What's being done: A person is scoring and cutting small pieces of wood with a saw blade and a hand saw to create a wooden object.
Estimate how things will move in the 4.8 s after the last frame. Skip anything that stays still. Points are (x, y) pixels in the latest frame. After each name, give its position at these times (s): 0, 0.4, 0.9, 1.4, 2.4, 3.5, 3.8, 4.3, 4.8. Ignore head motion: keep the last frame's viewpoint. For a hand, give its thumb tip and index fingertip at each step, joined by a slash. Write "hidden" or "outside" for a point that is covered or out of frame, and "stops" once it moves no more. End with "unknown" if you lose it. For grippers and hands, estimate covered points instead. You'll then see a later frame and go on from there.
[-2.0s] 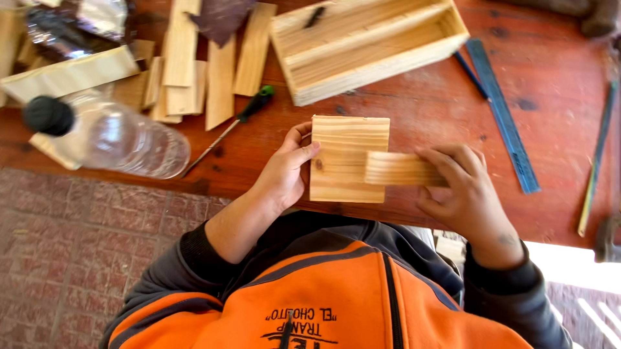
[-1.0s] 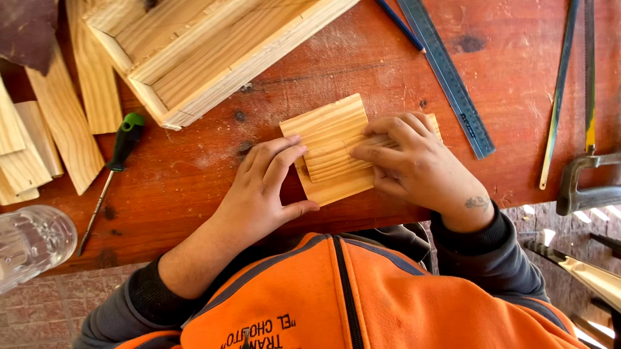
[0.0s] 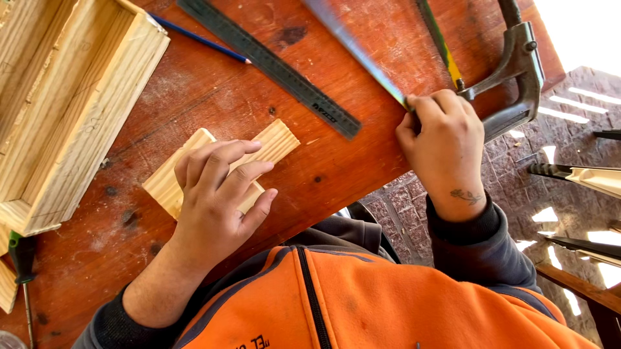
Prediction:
green and yellow loose saw blade: (357, 52) (340, 71) (195, 158) (148, 185) (162, 232) (242, 217) stops
left hand: (270, 183)/(268, 168) (190, 195)/(190, 177) (205, 224)/(179, 206) (190, 234)/(192, 230) (140, 194)/(169, 185) (202, 224)/(190, 209) (206, 222)/(193, 206) (204, 221)/(198, 207) (204, 221)/(200, 206)
right hand: (413, 114)/(413, 96) (406, 139)/(402, 133) (286, 228)/(262, 215) (236, 249)/(240, 254) (144, 251)/(133, 234) (258, 227)/(224, 201) stops

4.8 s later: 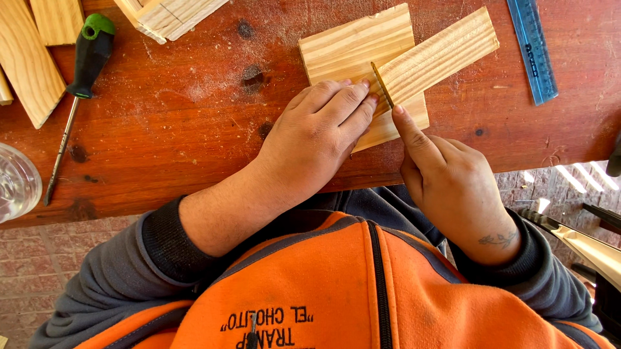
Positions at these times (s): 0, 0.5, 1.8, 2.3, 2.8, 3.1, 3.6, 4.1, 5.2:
square pine board: (365, 80) (365, 80) (365, 80) (365, 80) (360, 71) (357, 72) (354, 79) (357, 72) (354, 70)
narrow pine strip: (414, 70) (413, 70) (388, 88) (390, 87) (373, 88) (371, 91) (376, 94) (366, 87) (367, 88)
green and yellow loose saw blade: (408, 131) (407, 132) (545, 81) (529, 106) (565, 69) (515, 50) (434, 78) (386, 87) (386, 84)
left hand: (366, 121)/(374, 100) (366, 120)/(376, 98) (346, 101)/(356, 96) (365, 97)/(365, 41) (414, 115)/(418, 64) (372, 121)/(380, 67) (368, 158)/(384, 92) (352, 131)/(381, 92) (351, 133)/(376, 95)
right hand: (407, 151)/(399, 108) (408, 148)/(400, 106) (595, 79)/(578, 47) (551, 98)/(575, 86) (521, 150)/(532, 166) (491, 173)/(474, 142) (451, 119)/(452, 66) (414, 132)/(398, 87) (417, 130)/(394, 82)

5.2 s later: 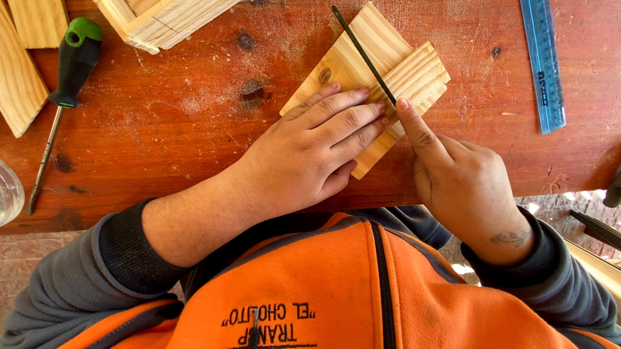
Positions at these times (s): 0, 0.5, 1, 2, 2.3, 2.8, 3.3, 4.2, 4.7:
green and yellow loose saw blade: (395, 105) (395, 105) (424, 145) (392, 101) (390, 98) (388, 90) (390, 101) (426, 158) (414, 130)
left hand: (356, 157)/(386, 121) (361, 157)/(388, 122) (360, 150)/(392, 122) (359, 154)/(387, 124) (360, 151)/(385, 123) (360, 148)/(384, 124) (362, 148)/(384, 124) (360, 152)/(394, 127) (357, 159)/(395, 131)
right hand: (424, 153)/(404, 105) (423, 153)/(404, 105) (450, 183)/(434, 141) (415, 148)/(403, 103) (418, 148)/(398, 101) (415, 146)/(405, 102) (420, 151)/(400, 103) (440, 196)/(434, 157) (429, 174)/(422, 133)

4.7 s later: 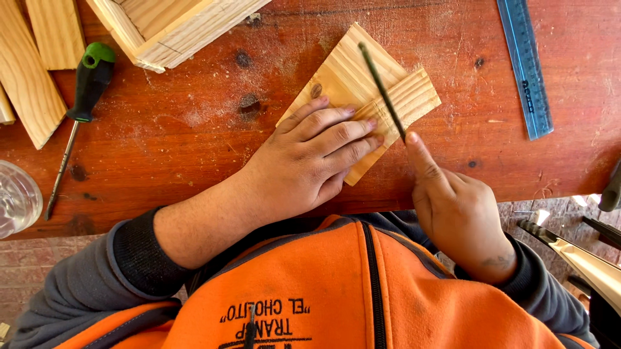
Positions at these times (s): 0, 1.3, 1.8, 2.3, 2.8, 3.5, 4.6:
green and yellow loose saw blade: (405, 139) (397, 134) (403, 143) (400, 139) (396, 135) (389, 120) (434, 119)
left hand: (348, 167)/(382, 140) (350, 169)/(380, 137) (351, 163)/(380, 134) (352, 162)/(380, 136) (356, 163)/(383, 138) (357, 163)/(380, 142) (353, 163)/(347, 108)
right hand: (421, 181)/(411, 141) (420, 171)/(404, 133) (424, 174)/(408, 137) (423, 173)/(405, 136) (418, 170)/(404, 132) (412, 163)/(398, 124) (440, 167)/(451, 123)

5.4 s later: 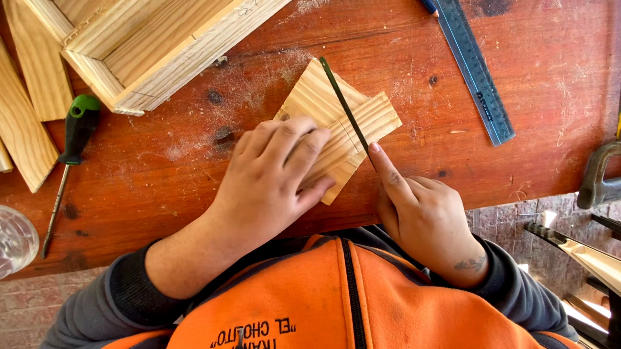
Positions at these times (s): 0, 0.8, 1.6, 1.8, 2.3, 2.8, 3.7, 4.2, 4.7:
narrow pine strip: (337, 145) (335, 143) (335, 145) (335, 144) (334, 145) (337, 147) (322, 145) (330, 120) (409, 121)
green and yellow loose saw blade: (366, 147) (370, 154) (363, 143) (360, 139) (359, 139) (361, 143) (480, 70) (519, 64) (519, 64)
left hand: (332, 178)/(322, 128) (333, 167)/(337, 134) (334, 166)/(338, 137) (335, 164)/(339, 137) (335, 166)/(337, 135) (337, 167)/(338, 136) (333, 152)/(354, 142) (329, 144)/(341, 138) (393, 137)/(428, 124)
right hand: (380, 189)/(376, 147) (385, 196)/(371, 157) (383, 191)/(368, 146) (381, 188)/(365, 142) (378, 182)/(362, 140) (381, 190)/(366, 145) (471, 112)/(501, 56) (560, 139)/(582, 106) outside

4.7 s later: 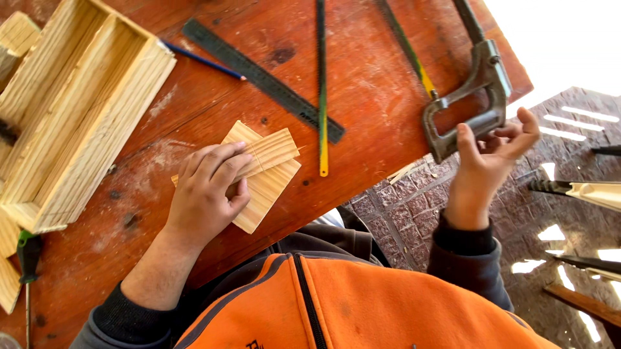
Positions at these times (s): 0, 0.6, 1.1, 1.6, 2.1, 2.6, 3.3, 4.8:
narrow pine strip: (239, 164) (270, 152) (264, 155) (268, 158) (264, 162) (261, 162) (263, 161) (270, 165)
metal frame hacksaw: (441, 44) (419, 86) (439, 97) (293, 133) (289, 140) (285, 133) (299, 151) (292, 142)
left hand: (238, 178)/(250, 161) (271, 166)/(271, 141) (268, 169)/(265, 150) (272, 175)/(263, 151) (274, 178)/(266, 157) (278, 173)/(269, 155) (280, 170)/(266, 156) (284, 175)/(268, 165)
right hand: (464, 130)/(510, 117) (488, 169)/(490, 164) (470, 218)/(465, 228) (351, 269)/(359, 278) (345, 268)/(351, 276) (338, 250)/(340, 266) (355, 266)/(357, 288) (353, 255)/(358, 275)

